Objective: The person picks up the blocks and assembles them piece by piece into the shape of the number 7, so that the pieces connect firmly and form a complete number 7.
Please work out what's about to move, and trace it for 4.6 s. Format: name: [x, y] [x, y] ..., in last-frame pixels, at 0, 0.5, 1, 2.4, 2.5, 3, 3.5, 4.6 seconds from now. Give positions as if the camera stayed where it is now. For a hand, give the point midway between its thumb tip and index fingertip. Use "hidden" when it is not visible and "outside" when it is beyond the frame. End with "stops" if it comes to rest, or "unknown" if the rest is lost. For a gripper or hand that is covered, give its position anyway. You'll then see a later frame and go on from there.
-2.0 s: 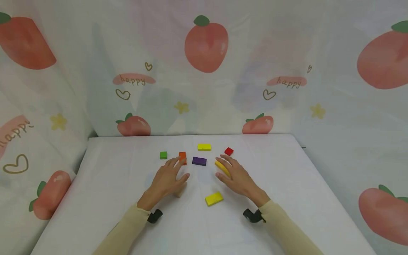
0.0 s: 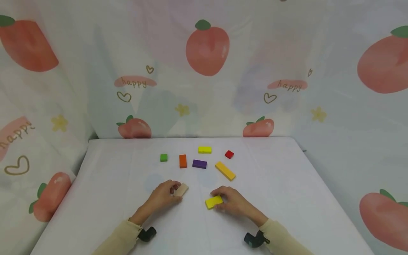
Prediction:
natural wood block: [181, 191] [181, 190] [182, 191] [197, 196] [197, 195] [200, 195] stops
yellow rectangular block: [214, 202] [214, 202] [215, 200] [213, 184] [213, 184] stops
left hand: [189, 191] [189, 191] [189, 191] [204, 197] stops
right hand: [220, 199] [219, 202] [220, 199] [219, 184] stops

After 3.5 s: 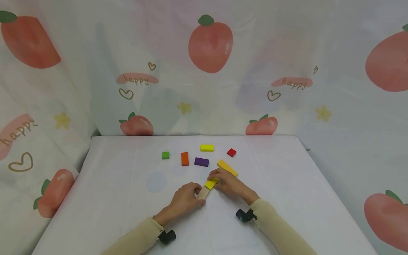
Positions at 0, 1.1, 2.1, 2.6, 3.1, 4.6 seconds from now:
left hand: [211, 195] [208, 196] [213, 195] [214, 191] [216, 188] [216, 189]
right hand: [218, 182] [220, 180] [220, 178] [220, 179] [220, 179] [215, 163]

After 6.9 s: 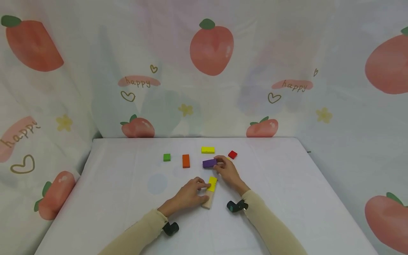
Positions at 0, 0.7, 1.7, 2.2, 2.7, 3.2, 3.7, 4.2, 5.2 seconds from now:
purple block: [210, 164] [215, 166] [216, 168] stops

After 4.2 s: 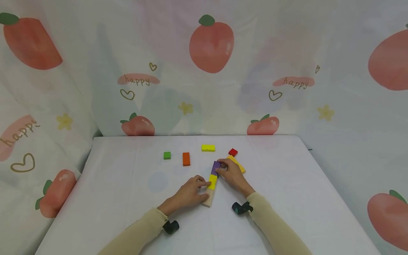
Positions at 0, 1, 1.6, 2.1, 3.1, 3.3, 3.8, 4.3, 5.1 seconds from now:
right hand: [224, 165] [225, 166] [225, 165] [226, 164] [239, 153] [241, 152] [241, 150] [242, 151] [243, 162]

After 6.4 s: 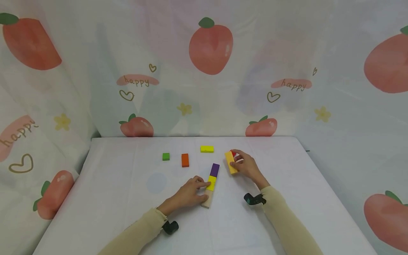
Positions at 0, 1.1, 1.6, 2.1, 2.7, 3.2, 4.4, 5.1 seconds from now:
long golden-yellow block: [231, 162] [228, 156] [226, 155] [223, 153] [220, 154] [219, 154] stops
right hand: [238, 156] [237, 152] [236, 150] [233, 148] [230, 148] [229, 149] [227, 151] [226, 152]

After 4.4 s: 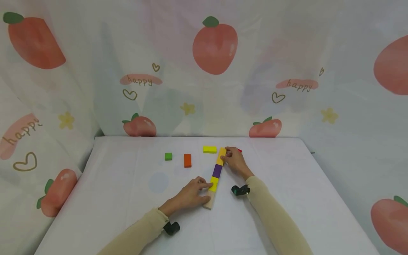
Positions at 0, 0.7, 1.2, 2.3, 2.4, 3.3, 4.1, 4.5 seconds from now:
natural wood block: [210, 200] [210, 201] [210, 205] [210, 214] stops
yellow rectangular block: [214, 184] [214, 185] [214, 188] [214, 195] stops
purple block: [217, 171] [217, 172] [217, 174] [217, 181] stops
long golden-yellow block: [221, 157] [221, 157] [220, 159] [220, 165] stops
left hand: [219, 190] [219, 191] [220, 194] [220, 203] stops
right hand: [230, 152] [229, 153] [229, 155] [229, 161] [229, 161] [231, 158] [246, 151] [249, 152]

